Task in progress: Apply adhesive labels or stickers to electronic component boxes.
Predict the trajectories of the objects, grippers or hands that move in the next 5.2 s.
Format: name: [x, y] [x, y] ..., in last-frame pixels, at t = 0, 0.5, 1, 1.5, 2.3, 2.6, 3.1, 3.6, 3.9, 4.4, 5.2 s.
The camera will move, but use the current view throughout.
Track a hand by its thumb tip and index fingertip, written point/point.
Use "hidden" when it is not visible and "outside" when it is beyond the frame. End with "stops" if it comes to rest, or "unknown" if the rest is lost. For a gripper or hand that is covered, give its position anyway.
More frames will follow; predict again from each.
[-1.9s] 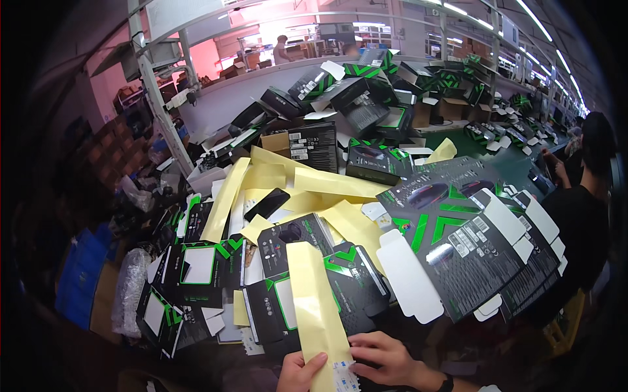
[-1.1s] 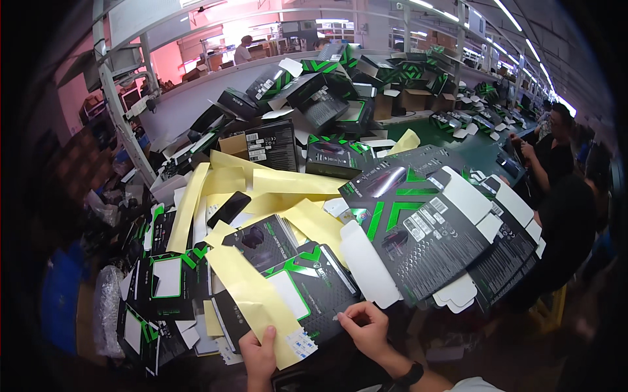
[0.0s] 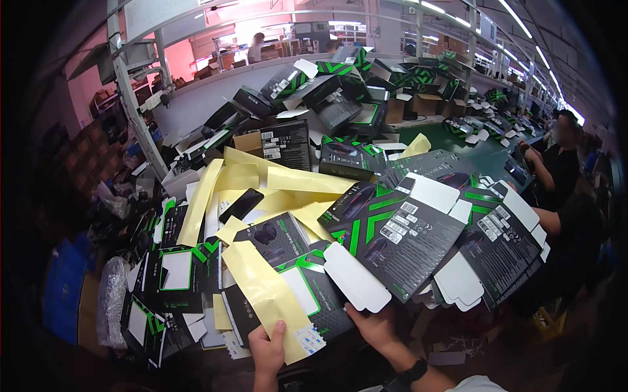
long yellow sticker backing strip: [268, 297] [266, 295] [267, 297] [271, 295] [269, 298] [296, 311] [287, 304] [256, 289] [267, 291] [263, 299] [264, 296]
flat black and green mouse box: [391, 238] [391, 238] [394, 238] [507, 212] [470, 221] stops
left hand: [281, 321]/[286, 322] [276, 321]/[282, 321] [281, 320]/[283, 319] [281, 320]/[284, 319] [284, 320]/[288, 321] [302, 339]/[309, 341] [294, 339]/[304, 342] [271, 328]/[280, 326] [270, 325]/[281, 323] [273, 327]/[279, 327] [275, 326]/[281, 326]
right hand: [349, 307]/[358, 290] [381, 308]/[372, 308] [370, 293]/[364, 294] [481, 262]/[473, 254] [400, 373]/[383, 375] [321, 359]/[327, 347] [322, 359]/[318, 353] [314, 308]/[306, 296] [306, 336]/[290, 331] [317, 261]/[325, 257] [322, 245]/[331, 243]

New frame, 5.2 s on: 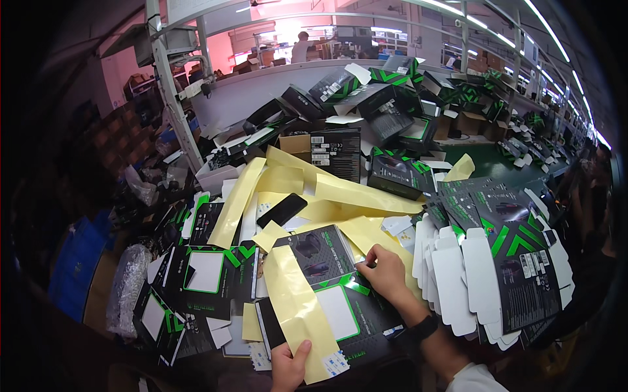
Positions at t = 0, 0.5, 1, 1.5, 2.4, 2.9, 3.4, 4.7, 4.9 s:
long yellow sticker backing strip: [299, 310] [297, 325] [252, 375] [254, 371] [257, 364] [279, 349] [305, 328] [228, 285] [235, 291]
flat black and green mouse box: [329, 294] [329, 294] [329, 294] [329, 294] [376, 251] [321, 301] [321, 301] [368, 289] [535, 206]
small adhesive strip: hidden hidden outside [304, 370] hidden hidden hidden hidden hidden
left hand: [307, 342]/[312, 341] [309, 353]/[316, 356] outside/[270, 384] unknown
right hand: [365, 261]/[375, 261] [325, 373]/[332, 365] outside/[319, 390] [308, 369]/[304, 362] [402, 336]/[402, 312] outside [355, 366]/[352, 365] [439, 351]/[441, 335] [566, 243]/[575, 233]

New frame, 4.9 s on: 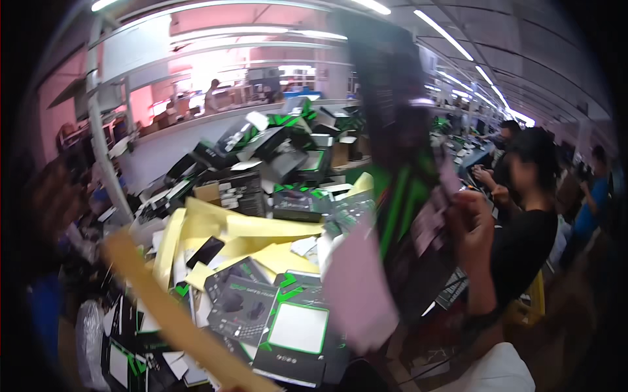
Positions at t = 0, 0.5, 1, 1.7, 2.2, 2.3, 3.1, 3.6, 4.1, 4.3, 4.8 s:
long yellow sticker backing strip: [177, 323] [210, 309] [240, 338] [257, 323] [255, 345] [256, 345] [249, 349] [230, 343] [236, 340] [238, 338] [244, 334]
flat black and green mouse box: [397, 196] [404, 239] stops
small adhesive strip: hidden hidden [280, 386] [310, 334] [308, 343] [307, 344] [314, 342] stops
small adhesive strip: hidden hidden hidden hidden hidden hidden [300, 387] [282, 315] [269, 293] [270, 293] hidden
left hand: outside/[238, 387] [229, 361]/[233, 360] [255, 378]/[263, 378] [263, 362]/[262, 353] [265, 382]/[269, 382] [266, 383]/[269, 382] [268, 377]/[279, 378] [240, 361]/[251, 362] [248, 360]/[254, 361] unknown
right hand: [443, 213]/[451, 203] [387, 360]/[380, 347] [283, 390]/[286, 380] [314, 333]/[323, 334] [309, 341]/[320, 339] [307, 343]/[319, 340] [301, 390]/[297, 381] [283, 320]/[289, 316] [270, 293]/[278, 289] [269, 293]/[278, 290] [283, 328]/[286, 313]

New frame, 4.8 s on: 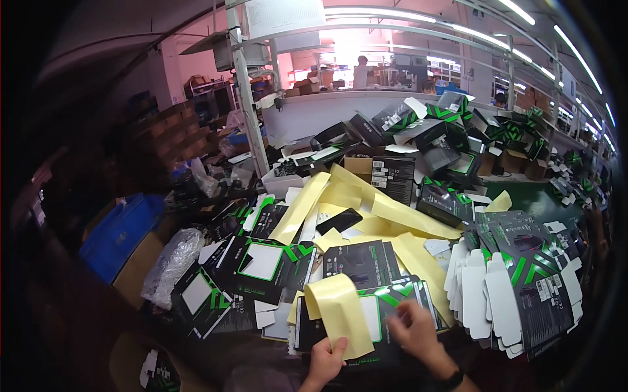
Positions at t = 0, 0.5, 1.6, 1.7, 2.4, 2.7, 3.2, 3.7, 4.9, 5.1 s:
long yellow sticker backing strip: [341, 309] [368, 215] [375, 232] stops
sheet of white and blue stickers: hidden hidden [307, 225] [307, 225] [284, 213] [250, 154] [343, 382] [348, 389] outside outside
left hand: [344, 340]/[346, 344] [342, 361]/[345, 356] [317, 226]/[308, 217] [316, 228]/[307, 217] [314, 177]/[307, 175] [223, 158]/[220, 163] outside [333, 374]/[339, 372] outside outside
right hand: [389, 320]/[398, 306] [372, 253]/[386, 230] outside outside outside outside/[430, 391] [376, 384]/[366, 372] outside outside/[359, 388] outside

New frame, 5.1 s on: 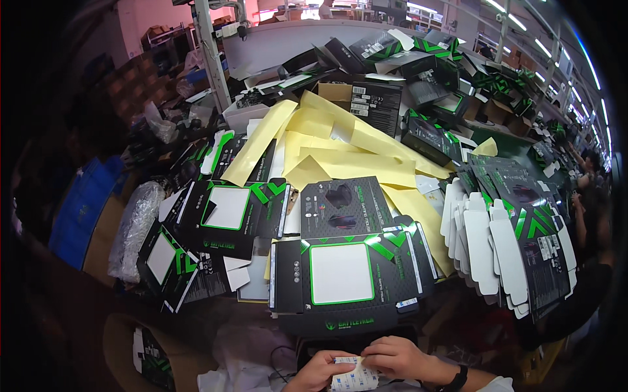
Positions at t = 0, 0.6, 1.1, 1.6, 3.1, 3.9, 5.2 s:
flat black and green mouse box: [342, 257] [342, 257] [342, 257] [353, 253] [356, 256] [342, 245] [531, 227]
sheet of white and blue stickers: [353, 374] [327, 356] [328, 356] [331, 362] [364, 364] [346, 318] [389, 344]
small adhesive strip: hidden [321, 341] [304, 330] [311, 319] hidden hidden hidden
left hand: [352, 365]/[359, 358] [323, 355]/[309, 333] [324, 351]/[315, 330] [322, 359]/[320, 348] [355, 343]/[371, 342] [333, 295]/[338, 299] [377, 325]/[377, 334]
right hand: [373, 366]/[363, 360] [328, 336]/[327, 331] [313, 326]/[307, 316] [350, 336]/[337, 296] [376, 352]/[379, 344] [382, 234]/[386, 216] [410, 348]/[418, 337]

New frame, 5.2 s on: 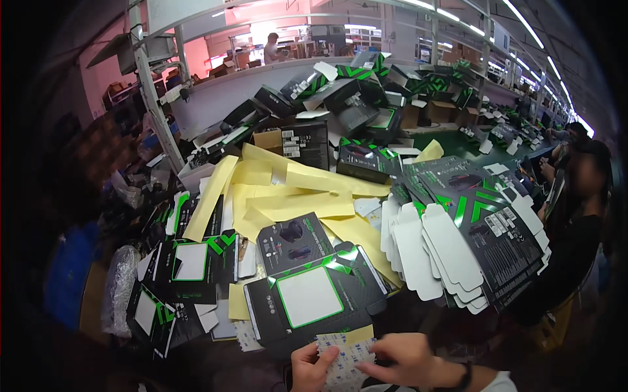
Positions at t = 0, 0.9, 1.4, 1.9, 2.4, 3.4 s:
flat black and green mouse box: [308, 282] [308, 282] [308, 282] [301, 285] stops
sheet of white and blue stickers: [346, 360] [330, 366] [319, 355] [304, 352] [309, 344] [312, 356]
small adhesive strip: hidden [375, 327] [367, 308] [362, 318] stops
left hand: [328, 345]/[334, 353] [312, 350]/[318, 348] [301, 333]/[304, 331] [285, 334]/[290, 331] [296, 340]/[299, 335] [289, 341]/[301, 340]
right hand: [367, 361]/[371, 349] [375, 333]/[382, 332] [367, 313]/[380, 311] [377, 318]/[387, 297] [353, 338]/[367, 310] [339, 317]/[343, 313]

